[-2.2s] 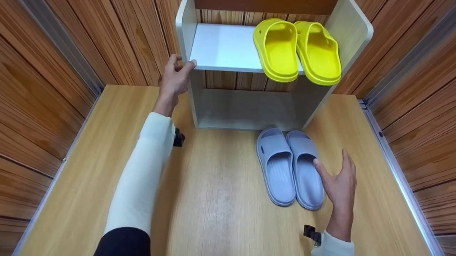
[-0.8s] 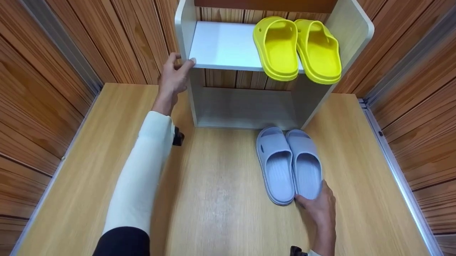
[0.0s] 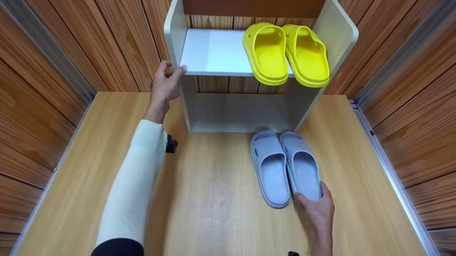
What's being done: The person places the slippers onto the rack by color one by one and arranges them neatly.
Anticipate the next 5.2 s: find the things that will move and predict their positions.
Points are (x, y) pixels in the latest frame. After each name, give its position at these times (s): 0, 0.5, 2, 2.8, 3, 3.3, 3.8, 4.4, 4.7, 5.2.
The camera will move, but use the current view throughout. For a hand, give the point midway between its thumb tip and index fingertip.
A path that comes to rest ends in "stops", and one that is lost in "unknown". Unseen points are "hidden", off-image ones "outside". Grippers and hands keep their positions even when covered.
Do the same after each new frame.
grey-blue slipper: (302, 167) (306, 166) (314, 155) (311, 141) (310, 136) (306, 131) (297, 123) (288, 117) (282, 114) (272, 110)
right hand: (316, 187) (323, 183) (332, 174) (328, 163) (326, 159) (322, 153) (313, 144) (302, 135) (296, 132) (284, 126)

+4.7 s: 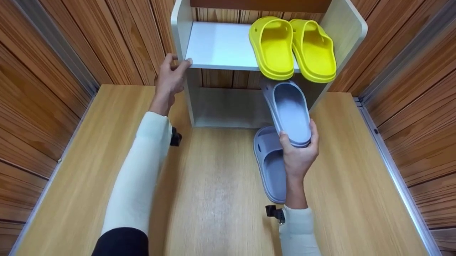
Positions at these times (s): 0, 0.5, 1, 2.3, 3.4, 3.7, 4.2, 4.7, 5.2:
grey-blue slipper: (287, 110) (277, 105) (269, 104) (247, 103) (244, 108) stops
right hand: (301, 127) (288, 122) (278, 120) (254, 115) (249, 122) (249, 123) (246, 126) (246, 126) (249, 120)

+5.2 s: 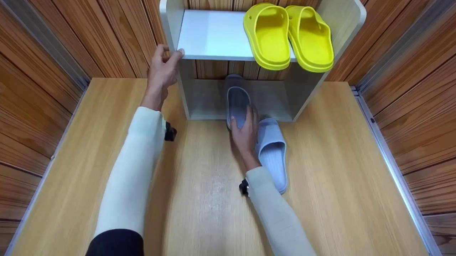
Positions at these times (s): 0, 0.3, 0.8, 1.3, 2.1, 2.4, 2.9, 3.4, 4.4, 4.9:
grey-blue slipper: (271, 154) (271, 154) (271, 154) (271, 154) (271, 154) (271, 154) (271, 154) (268, 154) (272, 152) (280, 147)
right hand: (245, 111) (248, 107) (258, 107) (285, 112) (298, 136) (295, 146) (285, 160) (276, 174) (283, 171) (291, 168)

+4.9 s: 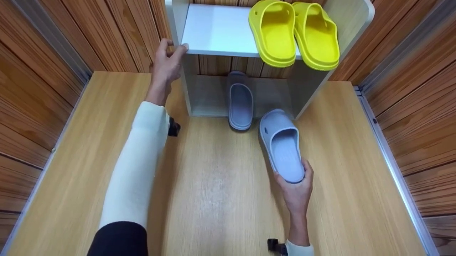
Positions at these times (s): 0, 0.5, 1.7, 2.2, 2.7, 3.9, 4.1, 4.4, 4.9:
grey-blue slipper: (283, 145) (289, 131) (283, 102) (271, 94) (264, 92) (244, 85) (242, 84) (238, 85) (231, 87)
right hand: (293, 167) (299, 154) (292, 122) (282, 112) (273, 108) (254, 103) (252, 102) (248, 102) (240, 102)

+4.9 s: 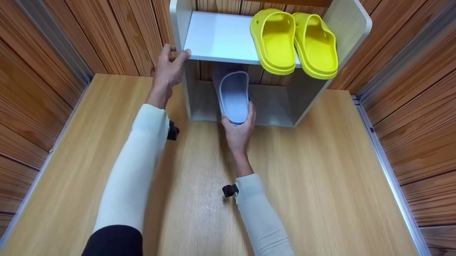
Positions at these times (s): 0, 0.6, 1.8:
right hand: (240, 108) (232, 113) unknown

